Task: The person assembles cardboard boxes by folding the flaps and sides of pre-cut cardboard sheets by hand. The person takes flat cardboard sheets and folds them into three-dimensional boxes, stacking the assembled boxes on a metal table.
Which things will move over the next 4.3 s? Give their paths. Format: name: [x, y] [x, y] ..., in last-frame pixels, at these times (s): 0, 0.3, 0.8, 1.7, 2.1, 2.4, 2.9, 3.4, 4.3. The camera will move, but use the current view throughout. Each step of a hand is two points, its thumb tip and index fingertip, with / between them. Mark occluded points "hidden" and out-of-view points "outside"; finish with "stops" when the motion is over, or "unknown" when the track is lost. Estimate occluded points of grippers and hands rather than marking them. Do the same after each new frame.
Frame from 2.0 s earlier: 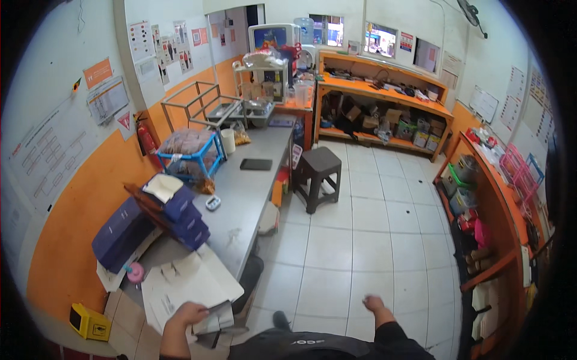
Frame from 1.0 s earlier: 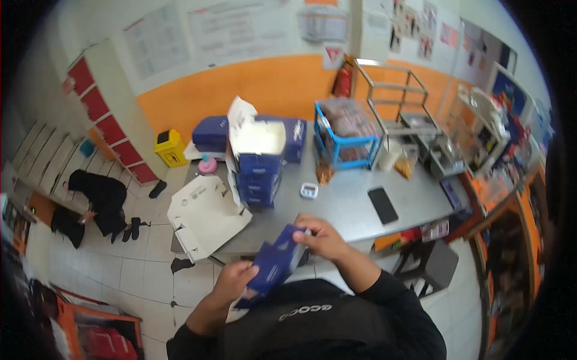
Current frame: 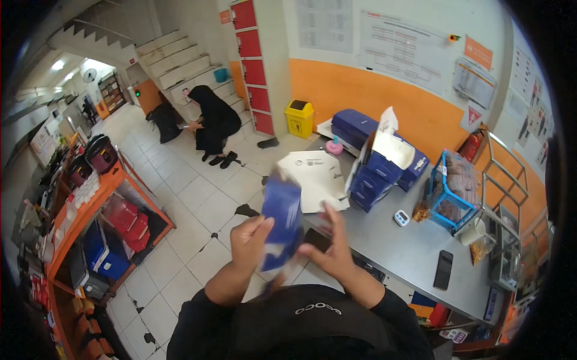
blue and white cardboard box: [281, 225] [264, 195] [255, 200] [261, 200] [263, 239] [249, 249] [235, 253] [190, 280] [133, 317]
left hand: [280, 225]/[282, 229] [267, 210]/[266, 202] [264, 217]/[263, 216] [263, 241]/[274, 236] [231, 232]/[238, 236] [247, 224]/[260, 230] [246, 245]/[251, 245] [199, 280]/[200, 280] [144, 326]/[142, 318]
right hand: [303, 244]/[323, 207] [296, 231]/[300, 220] [284, 231]/[277, 223] [292, 224]/[307, 194] [302, 240]/[299, 222] [289, 251]/[274, 238] [275, 246]/[269, 239] [215, 275]/[207, 273] [119, 302]/[119, 302]

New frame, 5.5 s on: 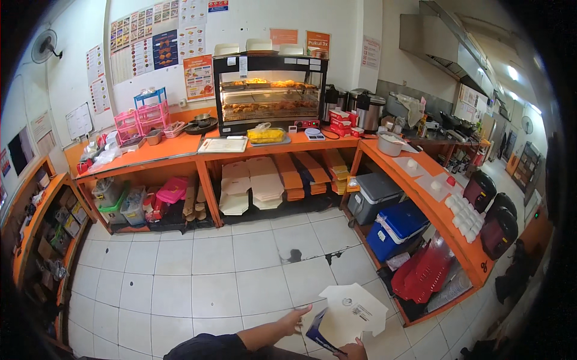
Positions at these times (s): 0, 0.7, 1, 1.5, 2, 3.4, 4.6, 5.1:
blue and white cardboard box: [341, 324] [270, 300] [276, 330] hidden hidden hidden hidden hidden
left hand: [312, 307]/[305, 303] [257, 291]/[266, 283] [264, 315]/[279, 307] outside unknown
right hand: [334, 354]/[335, 351] [267, 312]/[268, 312] [271, 344]/[271, 342] unknown

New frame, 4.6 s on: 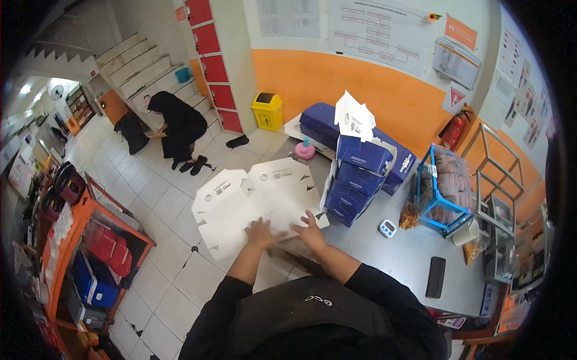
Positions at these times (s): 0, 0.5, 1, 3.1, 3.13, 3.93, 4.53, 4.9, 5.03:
blue and white cardboard box: [252, 203] [247, 203] [252, 225] [250, 241] [251, 239] [250, 253] [258, 244] [268, 277] [271, 287]
left hand: [282, 229]/[267, 213] [266, 221]/[262, 219] [286, 249]/[286, 245] [217, 282]/[229, 256] [223, 278]/[228, 252] [249, 243]/[250, 239] [272, 269]/[269, 263] [276, 283]/[278, 277] [276, 285]/[277, 282]
right hand: [288, 225]/[305, 207] [295, 225]/[300, 218] [280, 240]/[279, 230] [298, 207]/[288, 204] [296, 208]/[285, 206] [284, 244]/[278, 238] [267, 255]/[265, 249] [274, 263]/[271, 256] [276, 278]/[268, 275]

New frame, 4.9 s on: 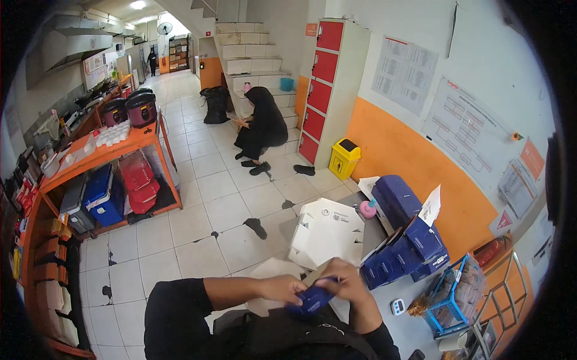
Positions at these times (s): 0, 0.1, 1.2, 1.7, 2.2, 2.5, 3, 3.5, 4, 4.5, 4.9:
blue and white cardboard box: [305, 292] [299, 302] [421, 238] stops
blue and white cardboard box: [328, 233] [328, 233] [328, 233] [328, 233] [328, 233] [328, 233] [338, 233] [336, 238] [335, 237] [338, 226] [327, 233]
left hand: [304, 301]/[308, 297] [303, 303]/[304, 301] [299, 272]/[303, 264] [308, 266]/[315, 253] [314, 269]/[318, 255] [314, 269]/[317, 256] [316, 264]/[315, 256] [335, 282]/[342, 268] [338, 271]/[338, 266] [329, 233]/[329, 235] [325, 244]/[325, 247]
right hand: [321, 283]/[322, 276] [309, 297]/[306, 291] [440, 228]/[431, 239] [440, 253]/[435, 252] [390, 282]/[390, 284] [351, 296]/[354, 295] [350, 299]/[352, 298] [346, 300]/[348, 299] [349, 303]/[351, 303] [356, 294]/[358, 294] [312, 283]/[312, 271]

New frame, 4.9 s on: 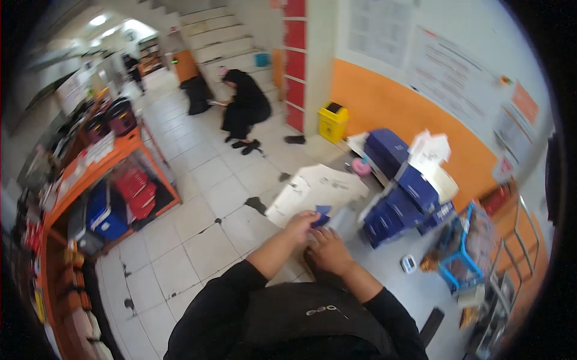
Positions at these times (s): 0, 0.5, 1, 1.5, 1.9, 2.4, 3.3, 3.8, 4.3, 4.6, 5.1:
blue and white cardboard box: [316, 196] [300, 207] [249, 206] [188, 215] [173, 224] [177, 236] [173, 216] [193, 208] [253, 236] [260, 254] [293, 242]
left hand: [319, 208]/[319, 211] [288, 212]/[290, 210] [247, 214]/[256, 206] [199, 222]/[202, 216] [184, 230]/[186, 228] [184, 248]/[187, 242] [144, 270]/[150, 254] [209, 218]/[221, 233] [259, 232]/[262, 239] [272, 256]/[271, 256] [315, 267]/[319, 259]
right hand: [311, 250]/[310, 239] [298, 248]/[313, 214] [274, 233]/[262, 219] [226, 220]/[213, 214] [187, 226]/[179, 220] [160, 218]/[156, 213] [191, 195]/[183, 197] [219, 225]/[215, 195] [285, 239]/[284, 237] [294, 266]/[287, 265] [321, 273]/[319, 266]

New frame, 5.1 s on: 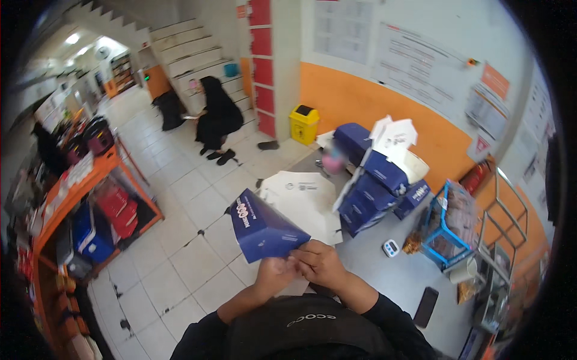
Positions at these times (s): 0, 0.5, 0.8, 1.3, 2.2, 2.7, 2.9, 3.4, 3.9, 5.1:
blue and white cardboard box: [269, 234] [301, 266] [280, 266] [350, 182] [402, 151] stops
blue and white cardboard box: [304, 202] [304, 202] [304, 202] [304, 202] [304, 202] [304, 202] [304, 209] [293, 212] [268, 219] [282, 230]
left hand: [292, 256]/[296, 248] [292, 273]/[301, 271] [272, 268]/[280, 265] [225, 142]/[242, 133] [301, 249]/[304, 228] [292, 246]/[300, 231] [293, 249]/[303, 232] [278, 230]/[285, 222] [259, 212]/[268, 208] [271, 258]/[278, 257]
right hand: [298, 259]/[294, 252] [321, 240]/[320, 234] [281, 255]/[281, 250] [362, 227]/[370, 236] [414, 149]/[424, 145] [390, 207]/[394, 203] [336, 236]/[337, 234] [310, 227]/[312, 228] [280, 238]/[277, 211] [277, 221]/[276, 207]

